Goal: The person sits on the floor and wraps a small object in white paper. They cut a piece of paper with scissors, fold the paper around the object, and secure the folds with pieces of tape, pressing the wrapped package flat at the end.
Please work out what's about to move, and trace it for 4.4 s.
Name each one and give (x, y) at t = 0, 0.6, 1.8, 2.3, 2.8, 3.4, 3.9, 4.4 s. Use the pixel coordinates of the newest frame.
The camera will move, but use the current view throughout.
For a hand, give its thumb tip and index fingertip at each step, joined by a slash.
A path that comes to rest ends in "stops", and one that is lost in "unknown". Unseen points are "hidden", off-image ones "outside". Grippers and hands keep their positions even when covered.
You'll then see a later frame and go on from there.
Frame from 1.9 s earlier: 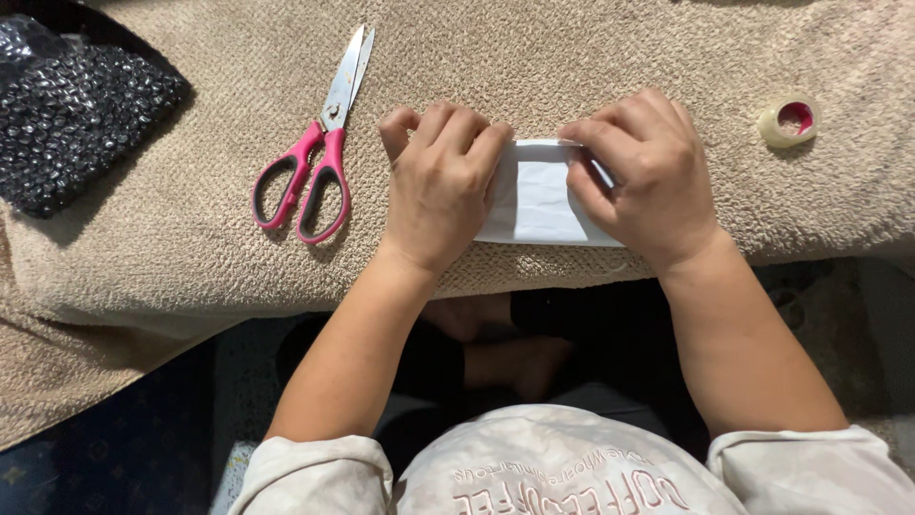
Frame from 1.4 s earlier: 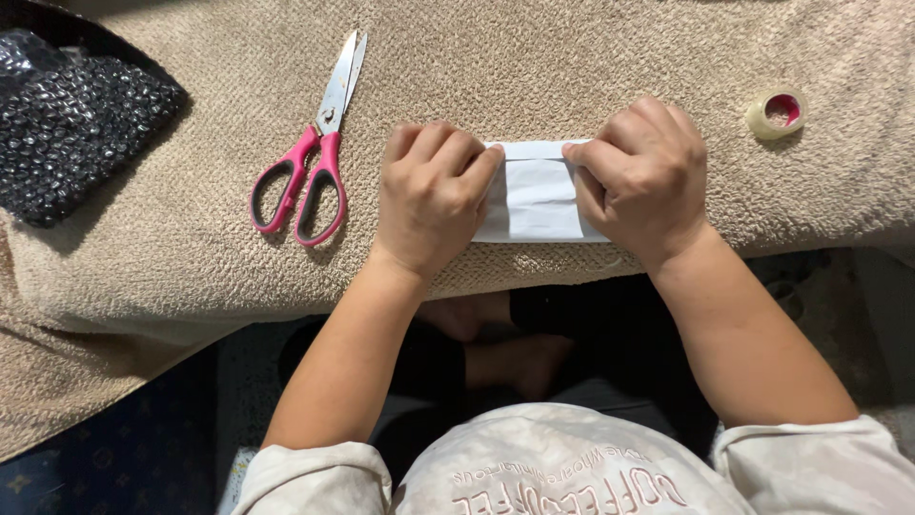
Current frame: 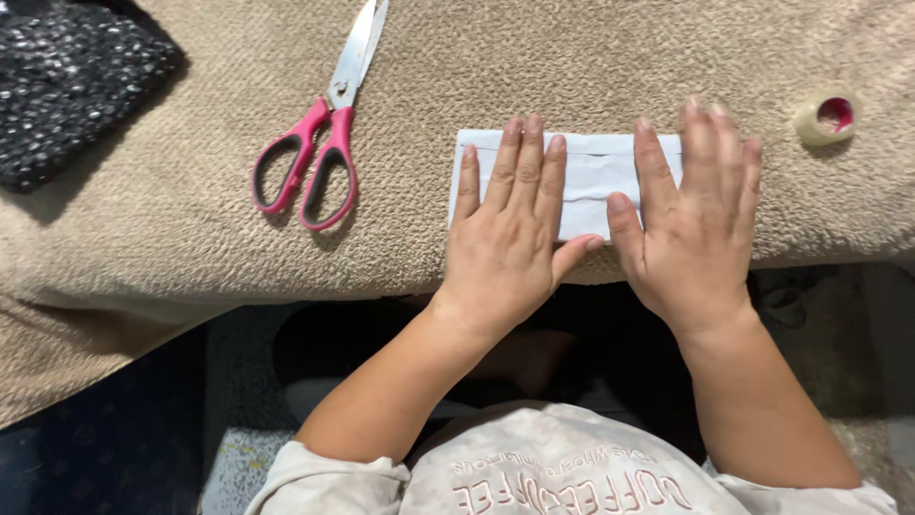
white paper-wrapped package: (583, 185) (594, 203) stops
small roll of clear tape: (826, 120) (826, 120) (835, 120) (606, 173) (602, 187) (570, 163) (552, 165) (560, 170)
left hand: (599, 240)/(551, 136) (593, 239)/(563, 138) (788, 120)/(797, 114) (575, 194)/(596, 176) (572, 202)/(597, 185) (556, 185)/(565, 169) (543, 199)/(521, 136) (557, 188)/(555, 149)
right hand: (613, 194)/(648, 131) (611, 225)/(665, 145) (597, 226)/(634, 170) (604, 220)/(644, 152) (649, 198)/(669, 144) (601, 118)/(593, 104) (572, 159)/(559, 143) (566, 160)/(552, 150)

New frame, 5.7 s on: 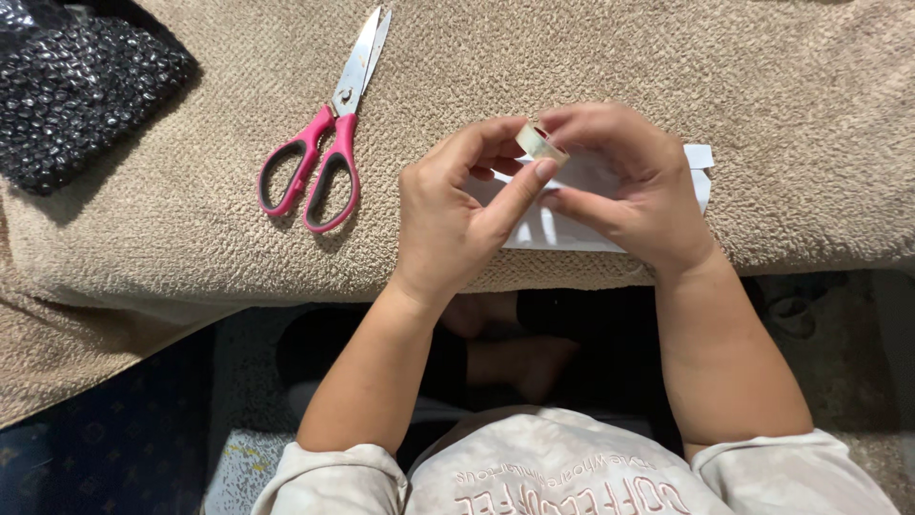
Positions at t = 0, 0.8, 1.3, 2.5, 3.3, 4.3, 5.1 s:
small roll of clear tape: (540, 145) (551, 156) (561, 150) (563, 165) (584, 158) (576, 163) (567, 150)
left hand: (552, 157)/(535, 117) (526, 156)/(537, 158) (549, 172)/(551, 157) (554, 163)/(574, 129) (566, 157)/(575, 128) (557, 159)/(572, 130) (551, 153)/(561, 117)
right hand: (545, 193)/(563, 141) (554, 167)/(553, 138) (567, 153)/(564, 134) (579, 182)/(575, 161) (616, 176)/(589, 165) (607, 177)/(585, 167) (595, 175)/(579, 153)

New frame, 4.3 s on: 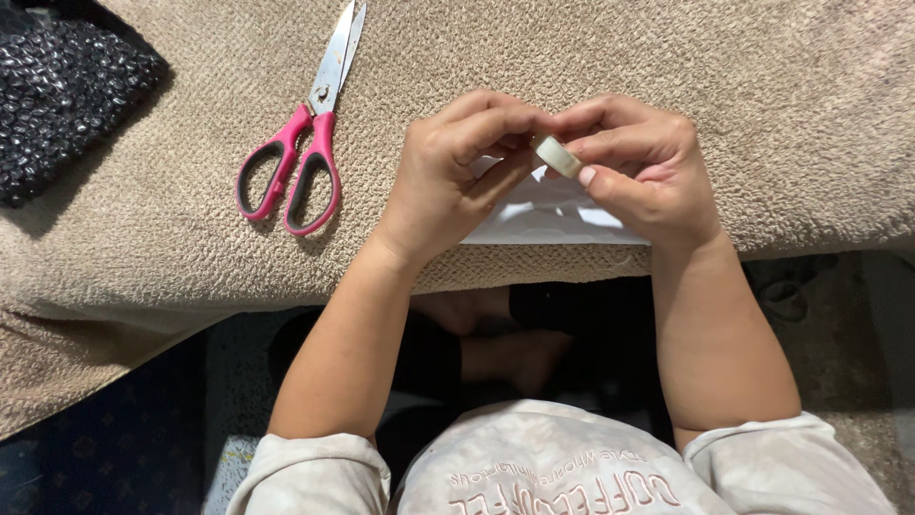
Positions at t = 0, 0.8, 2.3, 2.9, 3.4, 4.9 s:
small roll of clear tape: (559, 157) (549, 144) (563, 152) (570, 146) (583, 133) (606, 161)
pink-handled scissors: (312, 123) (312, 123) (312, 123) (312, 123) (308, 124) (493, 253)
left hand: (539, 153)/(552, 123) (533, 148)/(541, 111) (522, 123)/(510, 120) (502, 105)/(437, 60) (306, 180)/(275, 136) (481, 313)/(488, 265)
right hand: (591, 170)/(569, 161) (578, 168)/(561, 147) (527, 158)/(587, 181) (570, 157)/(595, 177) (585, 147)/(611, 166) (604, 153)/(631, 165)

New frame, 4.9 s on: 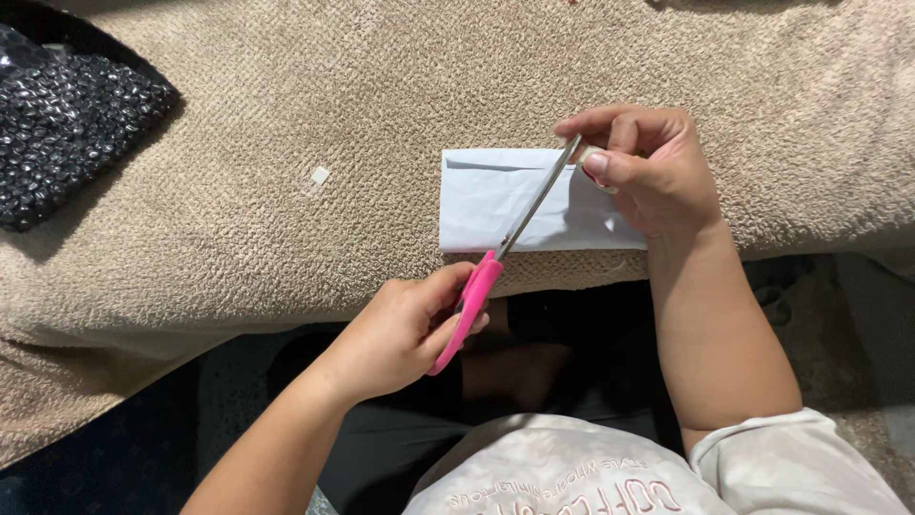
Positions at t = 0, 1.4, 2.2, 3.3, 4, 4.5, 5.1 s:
small roll of clear tape: (598, 170) (524, 135) (524, 135) (524, 135) (524, 135) (520, 137) (527, 148)
pink-handled scissors: (495, 259) (306, 185) stops
left hand: (484, 319)/(489, 273) (453, 142)/(443, 117) (464, 106)/(453, 107) (464, 167)/(413, 134) (490, 141)/(483, 125) (496, 141)/(486, 135) (501, 134)/(490, 129)
right hand: (595, 163)/(620, 174) (547, 159)/(561, 135) (516, 181)/(515, 149) (499, 196)/(501, 172) (527, 151)/(540, 125) (519, 146)/(517, 121) (523, 156)/(546, 156)

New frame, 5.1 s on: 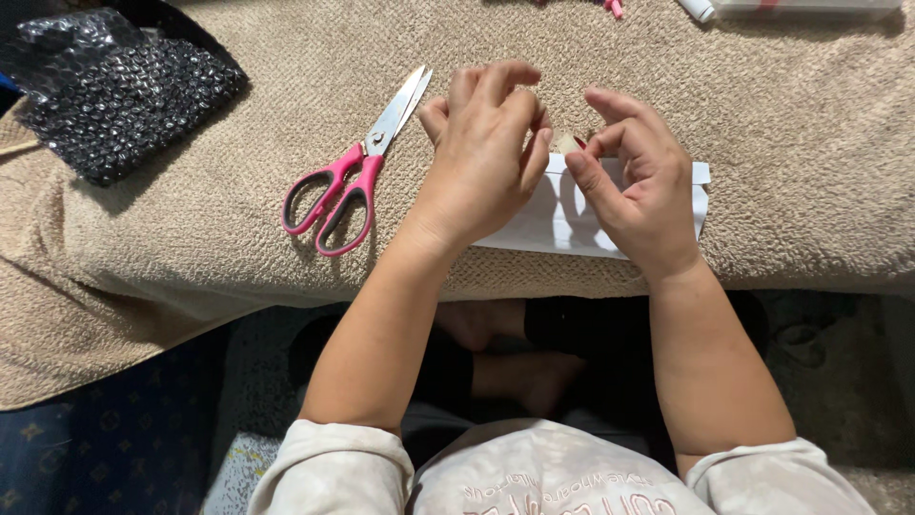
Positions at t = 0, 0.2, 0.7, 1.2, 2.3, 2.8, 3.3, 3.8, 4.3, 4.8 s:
small roll of clear tape: (570, 146) (594, 151) (593, 165) (623, 162) (671, 175) (673, 179) (672, 184) (671, 188) (633, 144) (617, 133)
pink-handled scissors: (362, 160) (362, 160) (362, 160) (379, 152) (552, 289) (556, 283) (563, 274) (560, 282) (491, 254) (354, 129)
left hand: (546, 132)/(535, 126) (545, 130)/(534, 124) (560, 126)/(542, 126) (401, 180)/(382, 149) (546, 365)/(560, 323) (552, 350)/(557, 311) (558, 340)/(559, 317) (556, 349)/(560, 306) (479, 320)/(484, 270) (352, 161)/(311, 151)
right hand: (565, 154)/(588, 157) (571, 153)/(606, 174) (580, 178)/(617, 191) (621, 169)/(644, 179) (684, 160)/(691, 183) (685, 165)/(690, 188) (680, 169)/(690, 197) (678, 179)/(690, 204) (636, 169)/(646, 177) (622, 166)/(632, 156)

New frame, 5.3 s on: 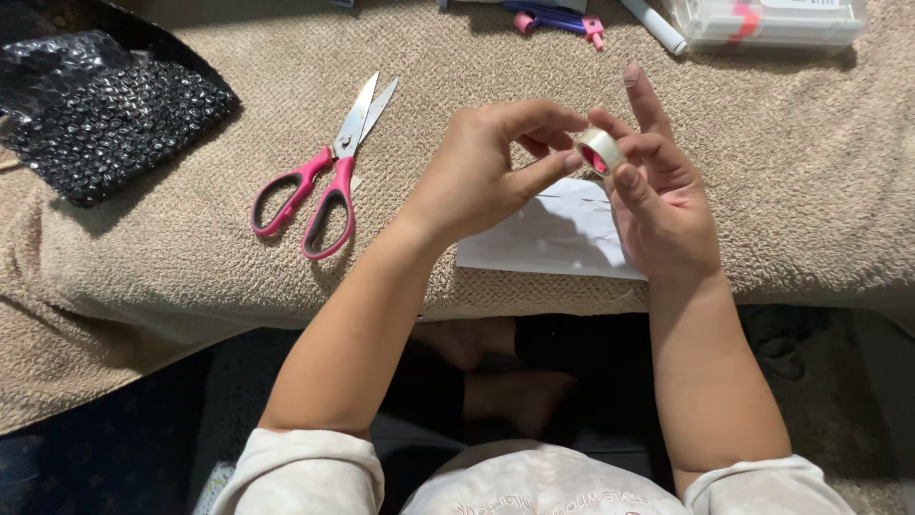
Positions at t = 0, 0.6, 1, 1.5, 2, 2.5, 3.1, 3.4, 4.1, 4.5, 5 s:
small roll of clear tape: (600, 152) (500, 112) hidden hidden hidden (470, 130) hidden hidden (501, 148) (563, 188) (580, 184)
left hand: (584, 160)/(583, 129) (475, 104)/(465, 106) (555, 91)/(547, 82) (590, 130)/(570, 130) (549, 184)/(535, 190) (557, 194)/(536, 198) (562, 195)/(525, 178) (516, 172)/(498, 153) (506, 165)/(497, 157) (555, 187)/(556, 163) (573, 207)/(563, 179)
right hand: (626, 176)/(620, 166) (624, 181)/(618, 152) (687, 152)/(642, 127) (690, 144)/(630, 124) (668, 155)/(636, 111) (661, 160)/(639, 112) (655, 163)/(637, 112) (651, 162)/(634, 111) (572, 202)/(582, 147) (565, 206)/(567, 183) (598, 195)/(613, 161)

